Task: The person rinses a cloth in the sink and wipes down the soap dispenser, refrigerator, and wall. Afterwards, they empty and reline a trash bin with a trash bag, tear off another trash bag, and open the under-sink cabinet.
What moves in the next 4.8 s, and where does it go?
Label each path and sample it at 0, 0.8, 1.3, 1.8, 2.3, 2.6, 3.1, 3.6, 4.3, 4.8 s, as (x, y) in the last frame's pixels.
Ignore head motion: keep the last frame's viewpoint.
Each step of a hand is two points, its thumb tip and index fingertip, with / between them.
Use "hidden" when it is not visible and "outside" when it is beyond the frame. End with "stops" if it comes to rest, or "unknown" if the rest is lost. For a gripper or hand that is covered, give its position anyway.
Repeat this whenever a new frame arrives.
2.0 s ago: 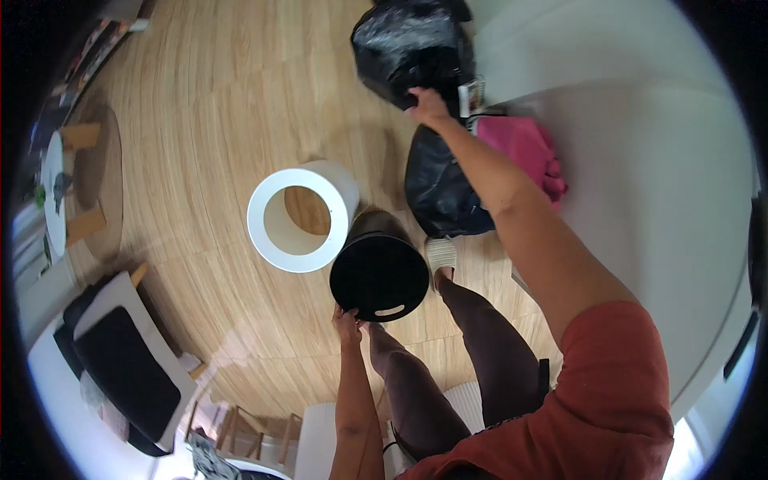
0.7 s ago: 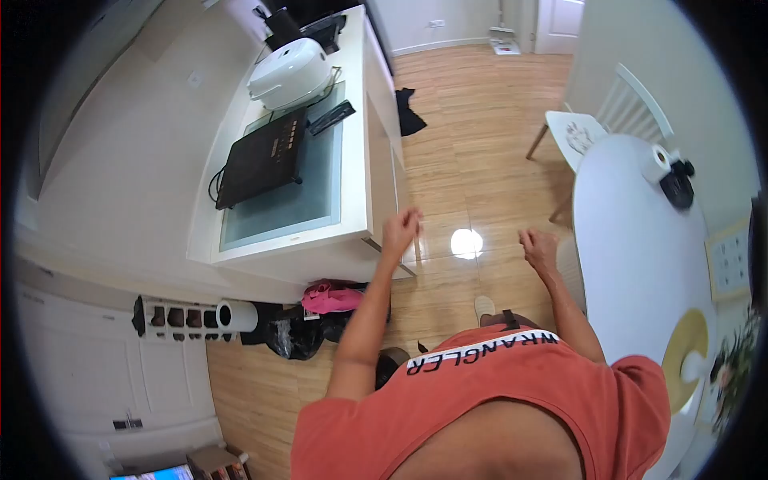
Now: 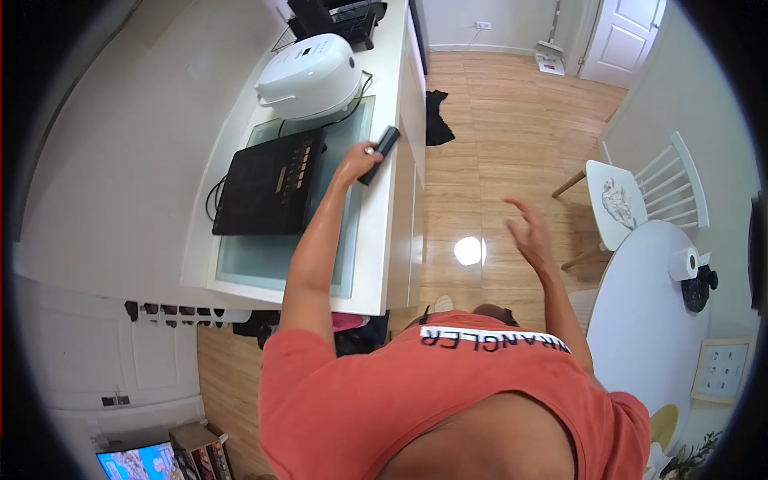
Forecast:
roll of black trash bags: (379, 155) (403, 215) (426, 235) (425, 249) (425, 230) (406, 234) (376, 244) (354, 236) (299, 260) (308, 274)
black trash bag liner: hidden hidden (507, 134) (524, 170) (492, 206) (460, 212) (425, 209) (404, 240) (407, 267) (369, 399)
left hand: (381, 159)/(379, 149) (374, 205)/(387, 187) (415, 211)/(423, 202) (434, 229)/(430, 219) (443, 214)/(432, 196) (408, 210)/(399, 202) (376, 211)/(375, 207) (352, 208)/(356, 216) (318, 232)/(312, 230) (262, 474)/(259, 465)
right hand: (506, 226)/(506, 202) (395, 165)/(398, 166) (587, 39)/(580, 31) (625, 88)/(625, 84) (449, 193)/(444, 187) (431, 182)/(432, 184) (423, 168)/(426, 171) (379, 208)/(388, 209) (375, 225)/(381, 224) (459, 291)/(435, 294)

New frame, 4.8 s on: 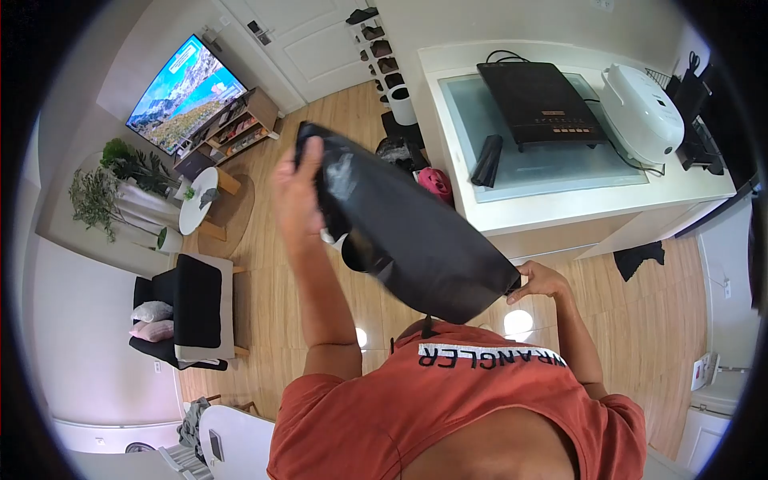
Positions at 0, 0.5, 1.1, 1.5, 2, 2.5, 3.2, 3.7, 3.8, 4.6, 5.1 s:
black trash bag liner: (408, 234) (300, 264) (284, 218) (281, 204) (314, 213) (339, 231) (343, 229) (361, 243) (365, 247) (365, 250) (376, 272)
left hand: (315, 143)/(321, 141) (200, 232)/(206, 231) (274, 208)/(262, 209) (259, 198)/(257, 196) (293, 211)/(299, 203) (311, 231)/(305, 217) (324, 226)/(327, 201) (337, 236)/(342, 225) (341, 241)/(344, 233) (338, 256)/(343, 246) (343, 266)/(351, 256)
right hand: (513, 303)/(503, 282) (419, 268)/(418, 258) (276, 199)/(285, 198) (279, 185)/(282, 179) (314, 189)/(316, 186) (364, 226)/(361, 219) (346, 228)/(346, 230) (363, 238)/(365, 238) (363, 242)/(365, 240) (369, 227)/(368, 224) (389, 244)/(390, 251)

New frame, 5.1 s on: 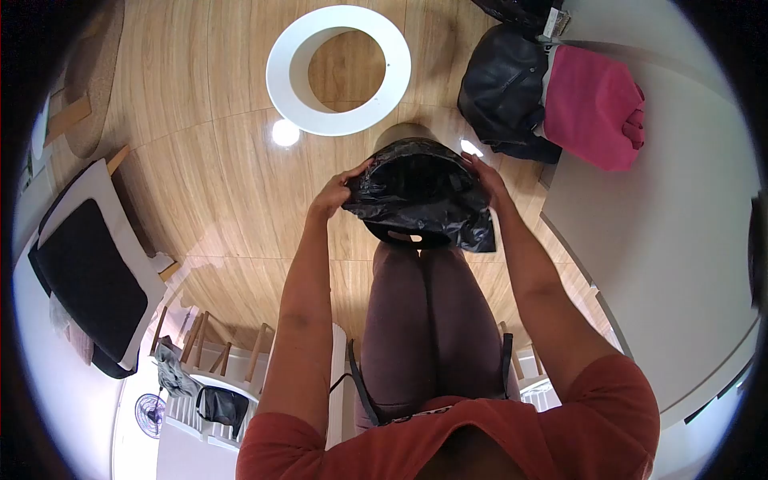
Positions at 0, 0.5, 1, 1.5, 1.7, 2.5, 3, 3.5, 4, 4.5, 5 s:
white cylindrical trash bin cover: (338, 71) (338, 71) (338, 71) (338, 71) (338, 71) (338, 71) (338, 71) (338, 71) (322, 67) (516, 287) (424, 225)
left hand: (355, 197)/(372, 163) (328, 214)/(332, 201) (367, 235)/(359, 206) (335, 157)/(338, 154) (342, 154)/(347, 156) (376, 128)/(376, 143) (363, 129)/(365, 133) (327, 136)/(323, 137) (302, 102)/(280, 97) (273, 210)/(299, 192) (377, 211)/(370, 189)
right hand: (471, 154)/(457, 156) (492, 214)/(475, 213) (464, 214)/(459, 211) (490, 151)/(491, 152) (473, 143)/(476, 139) (418, 172)/(416, 167) (492, 191)/(484, 179) (466, 138)/(469, 138) (374, 73)/(402, 57) (576, 353)/(594, 323) (466, 238)/(496, 203)

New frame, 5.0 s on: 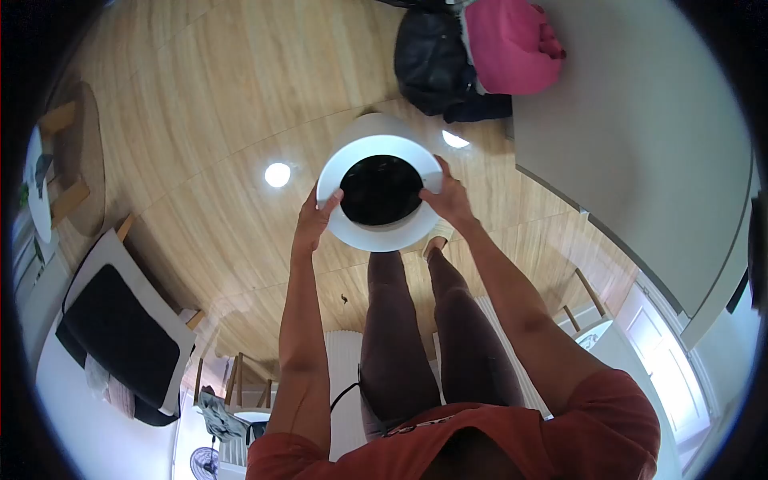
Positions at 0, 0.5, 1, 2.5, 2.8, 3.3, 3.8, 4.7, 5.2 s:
white cylindrical trash bin cover: (380, 191) (485, 177) (496, 163) stops
black inner trash bucket: (380, 191) (495, 181) (510, 168) stops
roll of black trash bags: hidden hidden hidden (744, 293) (741, 341) hidden hidden (721, 379) (713, 381)
black trash bag liner: (380, 191) (495, 181) (510, 168) stops
left hand: (335, 190)/(331, 178) (470, 179)/(446, 161) (462, 213)/(444, 189) (748, 298)/(746, 283) unknown
right hand: (425, 193)/(442, 155) (514, 203)/(520, 205) (525, 195)/(524, 197) (693, 404)/(700, 396) (696, 399)/(704, 391) (700, 398)/(710, 392) unknown

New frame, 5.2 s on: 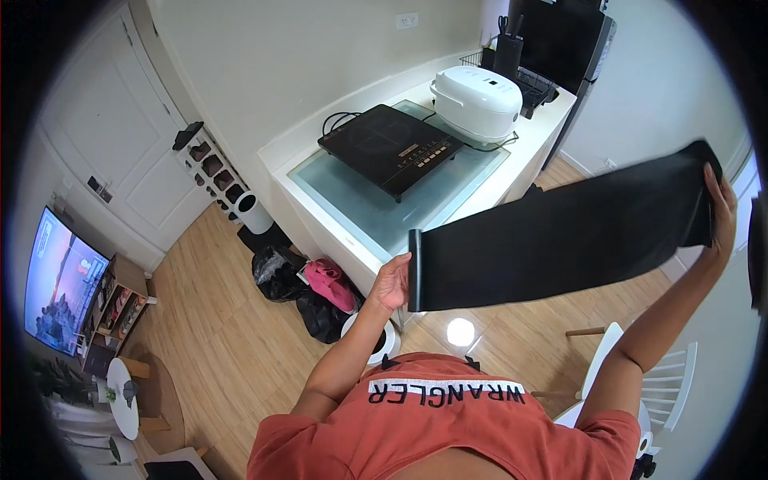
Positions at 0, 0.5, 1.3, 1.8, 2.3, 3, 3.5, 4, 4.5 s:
roll of black trash bags: (415, 270) (430, 270) (523, 213) (587, 206) (588, 164) (596, 147) (599, 153) (569, 172) (554, 183)
black trash bag liner: (564, 240) (557, 283) (534, 270) (575, 270) (588, 192) (592, 168) (591, 200) (579, 197) (566, 205)
white cabinet door: hidden hidden (513, 192) (513, 192) (513, 192) (513, 187) (524, 183) (538, 199) (518, 260)
left hand: (408, 253)/(422, 252) (451, 266)/(453, 252) (533, 207)/(523, 209) (593, 191)/(588, 184) (578, 152)/(577, 156) (561, 142)/(555, 130) (571, 149)/(569, 145) (595, 185)/(596, 182) (606, 234)/(606, 239)
right hand: (707, 170)/(701, 163) (674, 264)/(698, 263) (552, 230)/(555, 236) (579, 240)/(590, 228) (596, 174)/(597, 167) (603, 152)/(600, 155) (599, 161)/(594, 158) (571, 180)/(567, 179) (559, 190)/(554, 190)

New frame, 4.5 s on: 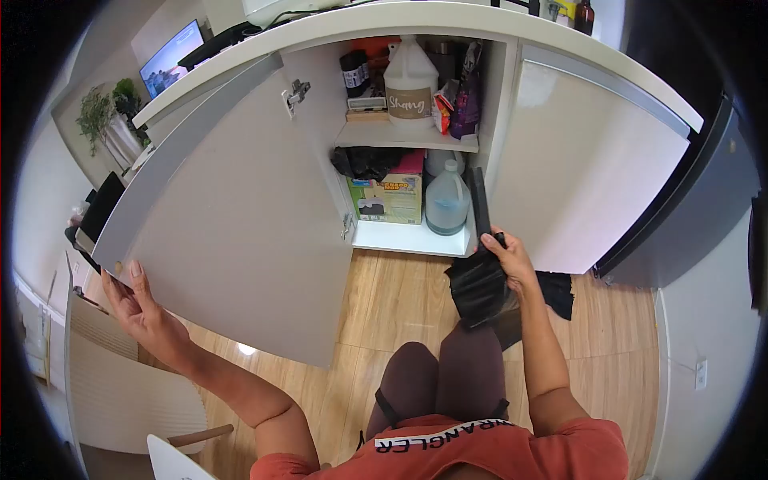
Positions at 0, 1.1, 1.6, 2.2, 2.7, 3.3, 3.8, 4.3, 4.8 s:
roll of black trash bags: (480, 206) (373, 90) (368, 91) (369, 89) (369, 89) (369, 89) (369, 89) hidden hidden
black trash bag liner: (482, 292) (413, 214) (416, 223) (439, 185) (448, 194) (443, 190) (434, 185) (426, 216) (426, 227)
white cabinet door: (234, 222) (240, 183) stops
purple Downy pouch: (467, 98) (467, 98) (467, 98) (467, 98) (469, 76) (466, 73) (450, 74) (431, 62) (431, 62)
left hand: (132, 265)/(114, 253) (370, 91)/(370, 93) (371, 92)/(369, 98) (429, 127)/(422, 120) (448, 127)/(440, 109) (418, 111)/(384, 95) (404, 111)/(379, 98) (395, 63)/(389, 53) (383, 73)/(381, 65)
right hand: (486, 235)/(480, 231) (420, 184)/(424, 179) (425, 197)/(424, 197) (455, 138)/(472, 128) (460, 109)/(478, 101) (463, 108)/(476, 105) (454, 113)/(466, 111) (445, 211)/(444, 211) (447, 213)/(445, 217)

